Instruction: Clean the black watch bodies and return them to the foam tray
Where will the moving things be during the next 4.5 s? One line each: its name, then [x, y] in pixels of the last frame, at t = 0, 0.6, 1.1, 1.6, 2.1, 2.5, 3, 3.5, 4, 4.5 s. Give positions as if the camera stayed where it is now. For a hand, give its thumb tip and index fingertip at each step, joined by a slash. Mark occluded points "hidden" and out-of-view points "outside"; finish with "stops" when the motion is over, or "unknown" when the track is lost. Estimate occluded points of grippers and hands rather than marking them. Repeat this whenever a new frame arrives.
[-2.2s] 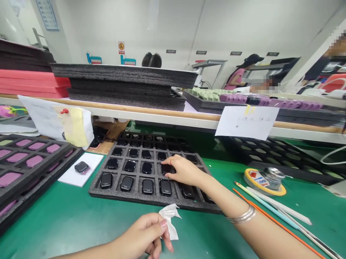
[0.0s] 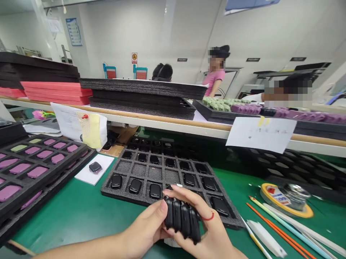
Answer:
stack of black watch bodies: [182, 218] [181, 218] [174, 216] [177, 221] [177, 222] [177, 223] [172, 223] [170, 226] [170, 225] [172, 227]
left hand: [167, 199]/[184, 209] [191, 250]/[190, 214] [194, 241]/[179, 209] outside/[179, 215] outside/[182, 219] [177, 211]/[183, 212] [196, 257]/[190, 231] [185, 245]/[186, 216] [184, 240]/[185, 214] [184, 239]/[188, 216]
right hand: [173, 223]/[175, 188] [170, 229]/[174, 183] [164, 224]/[169, 183] [164, 230]/[175, 182] [165, 229]/[169, 189] [167, 227]/[173, 186] [164, 239]/[170, 188] [160, 244]/[160, 199] [163, 243]/[164, 188] [158, 235]/[165, 180]

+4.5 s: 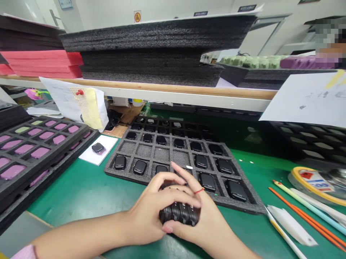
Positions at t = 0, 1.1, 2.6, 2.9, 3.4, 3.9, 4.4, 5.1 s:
stack of black watch bodies: [178, 214] [184, 207] [175, 200] [177, 206] [170, 201] [169, 214] [169, 210] [173, 209]
white cleaning cloth: hidden hidden hidden hidden [195, 205] [188, 203] [188, 202] [190, 205]
orange pointed stick: [304, 219] [304, 219] [304, 219] [304, 219] [304, 219] [342, 191] outside outside
left hand: [193, 229]/[200, 204] [197, 235]/[199, 200] [192, 211]/[179, 191] [196, 235]/[180, 191] [190, 219]/[177, 181] [192, 242]/[177, 193] [184, 235]/[176, 202] [190, 237]/[177, 200]
right hand: [161, 221]/[172, 162] [172, 213]/[178, 170] [165, 208]/[163, 182] [166, 219]/[179, 168] [317, 217]/[313, 219] [309, 190]/[313, 187] outside [301, 170]/[269, 175]

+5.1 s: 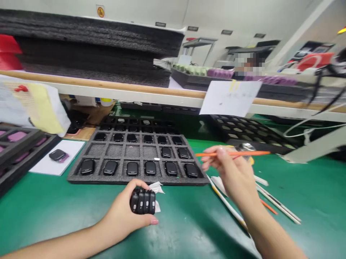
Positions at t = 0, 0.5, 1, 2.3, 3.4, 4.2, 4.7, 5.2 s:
stack of black watch bodies: [143, 201] [144, 200] [145, 201] [131, 186] [138, 194] [139, 198] [139, 203] [135, 208]
white cleaning cloth: [156, 193] [155, 188] [155, 188] [149, 199] [161, 194] hidden hidden hidden
orange pointed stick: [234, 154] [173, 210] [171, 212] [184, 193] [191, 199] stops
left hand: [157, 221]/[146, 192] [159, 220]/[146, 192] [159, 220]/[146, 193] [146, 198]/[134, 176] [153, 210]/[139, 186] [133, 196]/[142, 180] [141, 208]/[146, 182] [148, 218]/[146, 190]
right hand: [219, 147]/[206, 155] [158, 207]/[157, 215] [159, 208]/[156, 216] [175, 196]/[177, 193] [160, 189]/[158, 193] [125, 212]/[132, 159] [130, 212]/[133, 164] [129, 214]/[128, 170]

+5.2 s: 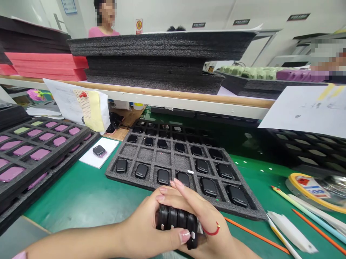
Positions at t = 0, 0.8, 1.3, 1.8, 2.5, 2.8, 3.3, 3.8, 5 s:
stack of black watch bodies: [177, 222] [172, 221] [173, 223] [172, 221] [170, 217] [168, 219] [169, 217] [170, 216] [167, 201]
white cleaning cloth: hidden [198, 223] [199, 225] [201, 224] [200, 225] [200, 232] [201, 227] [201, 238] [199, 235]
left hand: [191, 240]/[188, 205] [193, 253]/[187, 204] [190, 253]/[186, 202] [187, 252]/[181, 177] [186, 241]/[178, 173] [187, 244]/[179, 175] [184, 235]/[180, 176] [182, 228]/[181, 178] [186, 220]/[175, 190]
right hand: [167, 226]/[176, 180] [160, 244]/[164, 202] [160, 247]/[164, 200] [163, 237]/[171, 199] [171, 229]/[172, 203] [175, 230]/[181, 222] [174, 223]/[174, 201] [214, 233]/[212, 196] [191, 213]/[185, 216]

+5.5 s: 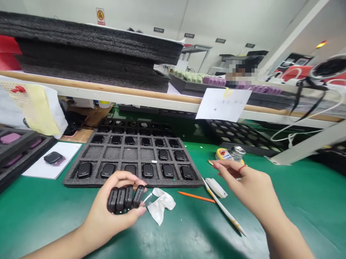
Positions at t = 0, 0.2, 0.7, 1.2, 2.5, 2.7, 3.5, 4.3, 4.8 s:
stack of black watch bodies: [126, 199] [131, 205] [132, 211] [132, 215] [123, 209] [129, 220] [132, 216] [138, 210] [137, 198]
white cleaning cloth: [161, 205] [161, 205] [161, 205] [161, 205] [136, 199] [148, 172] [158, 204] [162, 197] [163, 210]
flat white scraper tool: [217, 188] [215, 187] [168, 219] [163, 216] hidden hidden [194, 210] stops
left hand: [144, 207]/[135, 183] [147, 214]/[140, 189] [149, 227]/[146, 193] [152, 233]/[147, 204] [145, 223]/[141, 183] [148, 236]/[144, 183] [152, 231]/[136, 169] [150, 226]/[136, 164] [150, 215]/[144, 182]
right hand: [213, 167]/[209, 169] [216, 179]/[216, 181] [161, 211]/[155, 213] [160, 211]/[153, 213] [146, 205]/[138, 214] [153, 186]/[144, 191] [123, 233]/[124, 196] [124, 219]/[124, 200] [153, 199]/[149, 181]

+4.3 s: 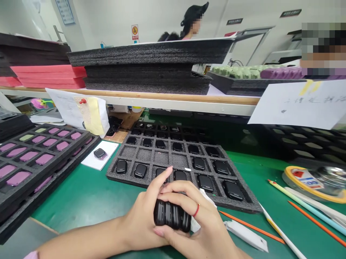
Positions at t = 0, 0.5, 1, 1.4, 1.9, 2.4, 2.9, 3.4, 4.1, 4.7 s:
stack of black watch bodies: [172, 214] [171, 202] [162, 204] [165, 204] [165, 212] [166, 215] [165, 212] [162, 207] [161, 209] [164, 212]
white cleaning cloth: [202, 209] [203, 224] [200, 229] [203, 231] [205, 209] [205, 209] [205, 209] [205, 209] [196, 201] [185, 200]
flat white scraper tool: [247, 236] [247, 236] [247, 236] [247, 236] [243, 229] [194, 234] [196, 221] [235, 213] [248, 246] [248, 246]
left hand: [185, 236]/[170, 167] [186, 224]/[180, 188] [184, 236]/[177, 196] [178, 212]/[175, 196] [186, 237]/[176, 196] [183, 241]/[179, 202] [187, 233]/[178, 204] [184, 228]/[175, 202] [183, 231]/[172, 188] [186, 235]/[175, 205]
right hand: [159, 219]/[160, 200] [190, 207]/[187, 188] [183, 209]/[175, 208] [183, 209]/[178, 213] [238, 222]/[232, 214] [195, 235]/[189, 237] [191, 212]/[184, 215] [222, 205]/[224, 206] [201, 213]/[196, 211] [190, 210]/[183, 215]

